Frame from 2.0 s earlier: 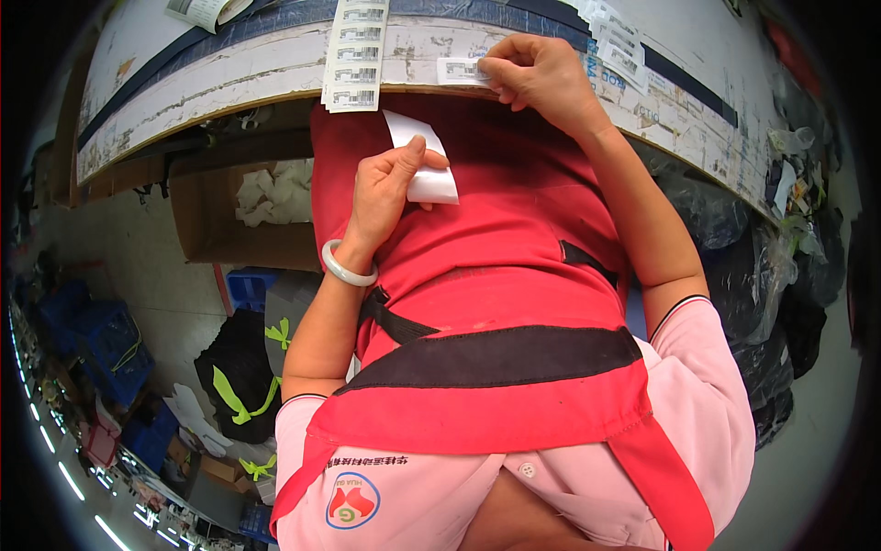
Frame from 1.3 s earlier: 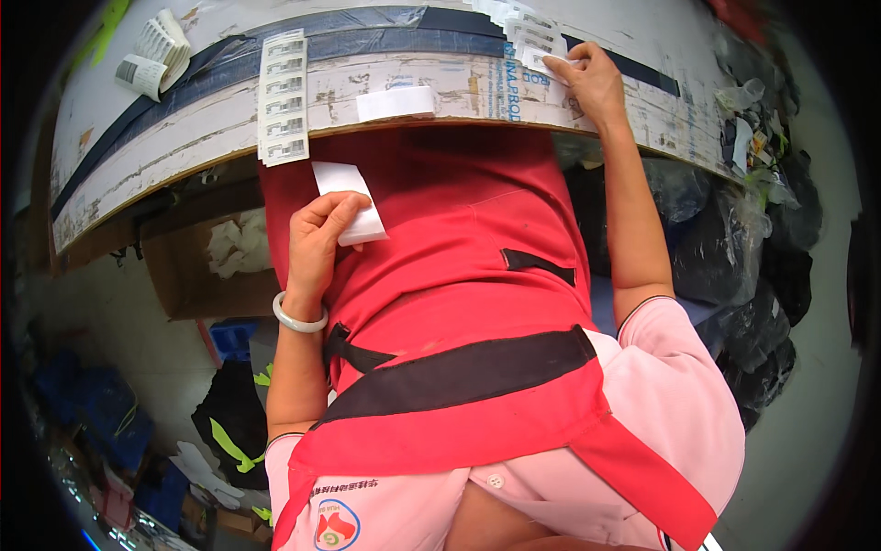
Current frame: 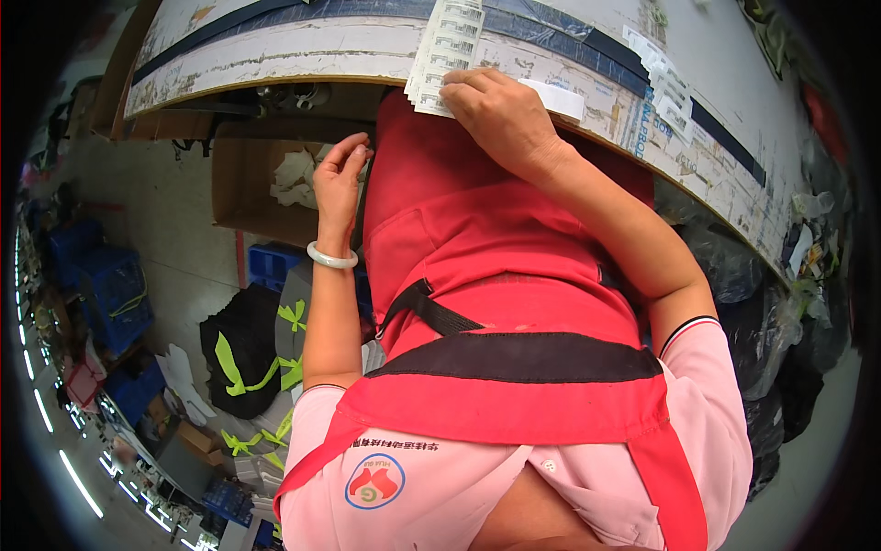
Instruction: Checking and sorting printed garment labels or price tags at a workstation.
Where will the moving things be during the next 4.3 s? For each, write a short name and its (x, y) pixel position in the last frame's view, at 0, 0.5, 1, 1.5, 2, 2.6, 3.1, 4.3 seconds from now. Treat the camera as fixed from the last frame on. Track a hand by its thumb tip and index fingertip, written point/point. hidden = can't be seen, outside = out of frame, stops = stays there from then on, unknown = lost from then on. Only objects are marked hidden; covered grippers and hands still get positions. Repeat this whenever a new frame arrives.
barcode label strip: (450, 55) (449, 50) (414, 101) (468, 180) (482, 178) (481, 182) (497, 185) (507, 178)
barcode sticker: hidden hidden hidden (478, 141) (498, 137) (497, 146) (522, 137) (546, 93)
left hand: (361, 148)/(364, 137) (380, 150)/(386, 139) (390, 126)/(426, 128) (473, 157)/(482, 156) (488, 152)/(496, 154) (494, 159)/(497, 150) (512, 159)/(514, 157) (499, 148)/(508, 154)
right hand: (452, 112)/(450, 91) (452, 107)/(451, 97) (451, 157)/(453, 151) (502, 144)/(496, 142) (521, 150)/(507, 154) (508, 166)/(496, 171) (533, 144)/(523, 150) (557, 89)/(555, 96)

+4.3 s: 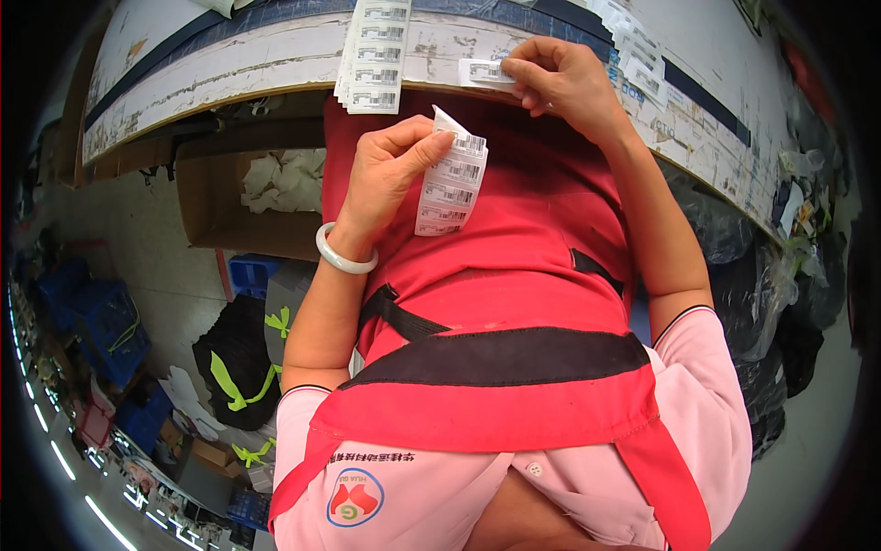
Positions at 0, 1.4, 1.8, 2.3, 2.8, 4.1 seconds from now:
barcode sticker: (490, 72) (649, 75) stops
barcode sticker: (464, 145) (465, 148) (475, 143) (459, 134) (502, 74) (486, 71)
left hand: (446, 139)/(458, 143) (442, 138)/(453, 146) (450, 136)/(461, 143) (441, 123)/(449, 136) (431, 110)/(444, 134) (438, 114)/(445, 141)
right hand: (507, 63)/(507, 70) (654, 76)/(653, 80) (601, 91)/(603, 84) (477, 140)/(479, 131) (521, 68)/(519, 71) (502, 66)/(505, 72)

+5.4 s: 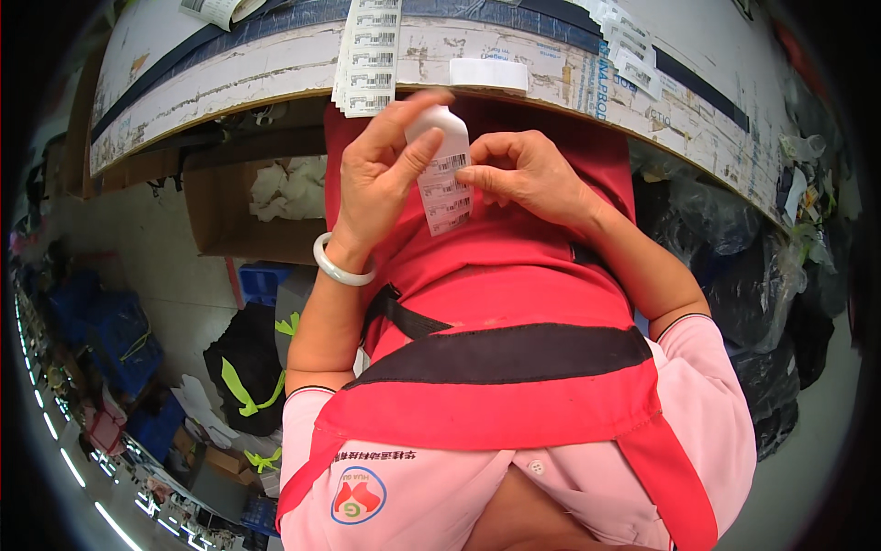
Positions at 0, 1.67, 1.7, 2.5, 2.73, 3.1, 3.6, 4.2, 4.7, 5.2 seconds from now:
barcode label strip: (445, 172) (446, 170) (447, 170) (446, 167) (446, 169) (465, 168) (447, 158) stops
barcode sticker: (446, 163) (482, 69) (482, 69) (535, 64) (637, 71) stops
barcode sticker: hidden hidden hidden hidden hidden (468, 161) (450, 149) (493, 68) (484, 67) (481, 69)
left hand: (430, 129)/(429, 91) (445, 130)/(457, 128) (444, 129)/(457, 127) (446, 144)/(453, 120) (443, 151)/(451, 129) (449, 151)/(460, 130) (458, 166)/(460, 142) (428, 121)/(455, 139) (436, 123)/(457, 139) (438, 127)/(458, 142)
right hand: (465, 173)/(467, 179) (504, 60)/(504, 68) (504, 60)/(504, 68) (571, 58)/(561, 64) (643, 74)/(646, 78) (570, 103)/(573, 91) (479, 148)/(479, 153) (518, 62)/(515, 68) (507, 59)/(506, 63) (502, 61)/(503, 66)

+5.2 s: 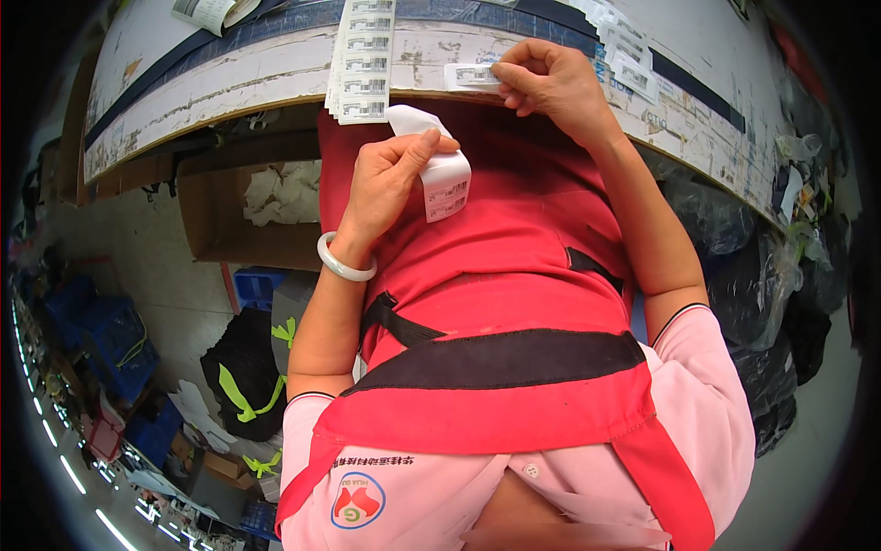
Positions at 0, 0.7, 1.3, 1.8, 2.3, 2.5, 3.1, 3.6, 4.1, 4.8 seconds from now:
barcode label strip: (442, 165) (445, 163) (446, 157) (430, 146) (433, 140) (432, 163) (434, 156) (437, 159) (431, 158) (431, 136)
barcode sticker: (476, 76) (479, 75) (631, 72) (636, 76) (636, 76) (636, 76) (636, 76) (636, 76) hidden hidden
barcode sticker: hidden hidden (471, 176) (451, 158) (470, 125) (486, 79) (477, 74) (472, 75) (596, 59) (637, 79)
barcode sticker: hidden hidden (496, 196) (478, 201) (461, 207) (453, 209) (453, 201) (456, 206) (462, 203) (467, 167)
left hand: (433, 135)/(453, 149) (437, 135)/(456, 148) (451, 167)/(462, 145) (457, 169)/(461, 149) (424, 146)/(450, 167) (424, 136)/(450, 161) (437, 141)/(453, 157) (439, 145)/(452, 160) (435, 155)/(446, 154) (462, 177)/(468, 157)
right hand: (498, 67)/(498, 71) (495, 67)/(499, 75) (634, 74)/(650, 75) (475, 163)/(476, 166) (494, 113)/(490, 116) (508, 72)/(506, 76) (499, 66)/(500, 72) (493, 69)/(495, 73) (619, 65)/(612, 66) (489, 173)/(489, 177)

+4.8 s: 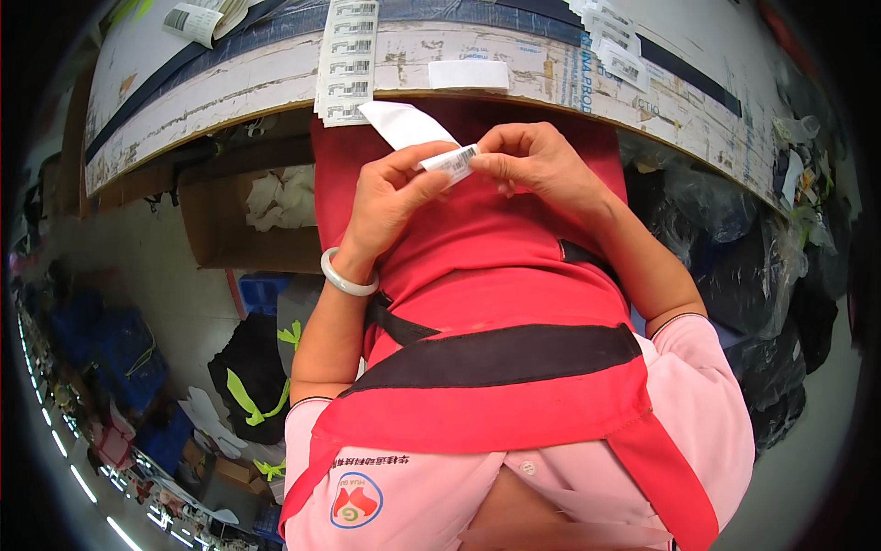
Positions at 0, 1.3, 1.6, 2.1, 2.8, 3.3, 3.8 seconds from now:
barcode label strip: (417, 135) (445, 170) (445, 168) (445, 169) (304, 182) hidden hidden
barcode label strip: (350, 62) (350, 62) (350, 62) (350, 62) (350, 62) (350, 62) (324, 84)
barcode sticker: (452, 164) (458, 72) (457, 71) (458, 72) (622, 60) (607, 57) (607, 57)
left hand: (449, 174)/(455, 154) (446, 163)/(464, 182) (447, 163)/(465, 182) (448, 165)/(464, 181) (297, 202)/(302, 184) (300, 216)/(297, 212) (298, 170)/(319, 161)
right hand: (476, 169)/(477, 173) (476, 59)/(480, 65) (473, 60)/(479, 67) (478, 65)/(483, 69) (626, 67)/(642, 61) (362, 135)/(354, 108) (365, 125)/(358, 122)

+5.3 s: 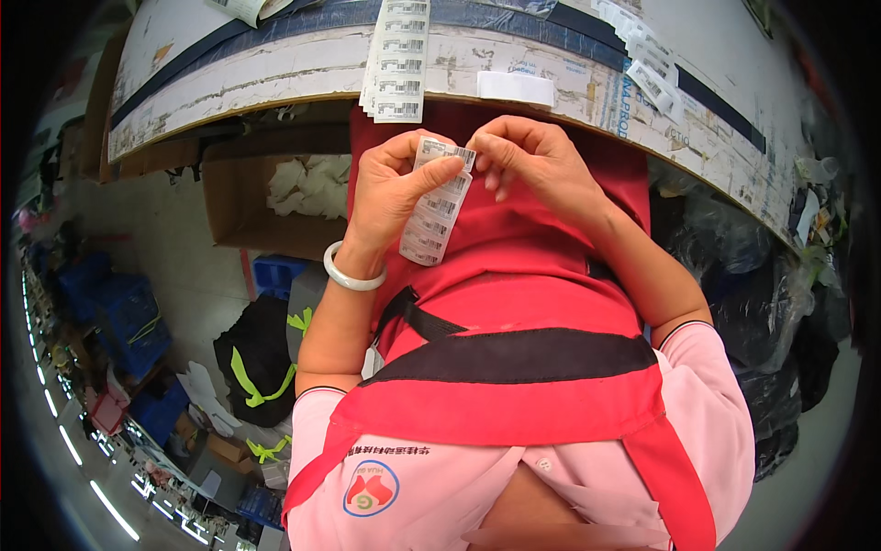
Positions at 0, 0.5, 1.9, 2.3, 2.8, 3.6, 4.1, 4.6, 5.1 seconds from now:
barcode label strip: (436, 202) (468, 191) (468, 197) (470, 198) (468, 196) stops
barcode sticker: (447, 153) (504, 86) (506, 85) (504, 85) (650, 83) (654, 91) stops
barcode sticker: hidden (486, 155) (483, 156) (484, 157) (476, 154) (480, 150) (506, 99) (509, 83) (507, 84)
left hand: (457, 165)/(457, 154) (472, 151)/(483, 154) (470, 150)/(481, 154) (469, 150)/(479, 154) (461, 147)/(474, 153) (468, 147)/(474, 154) (437, 117)/(457, 138) (445, 118)/(465, 137) (445, 122)/(464, 139)
right hand: (477, 151)/(470, 159) (528, 88)/(526, 89) (523, 76)/(527, 84) (516, 77)/(522, 83) (655, 84)/(655, 87) (504, 152)/(499, 151) (531, 102)/(530, 98) (532, 77)/(531, 83) (529, 78)/(528, 85)

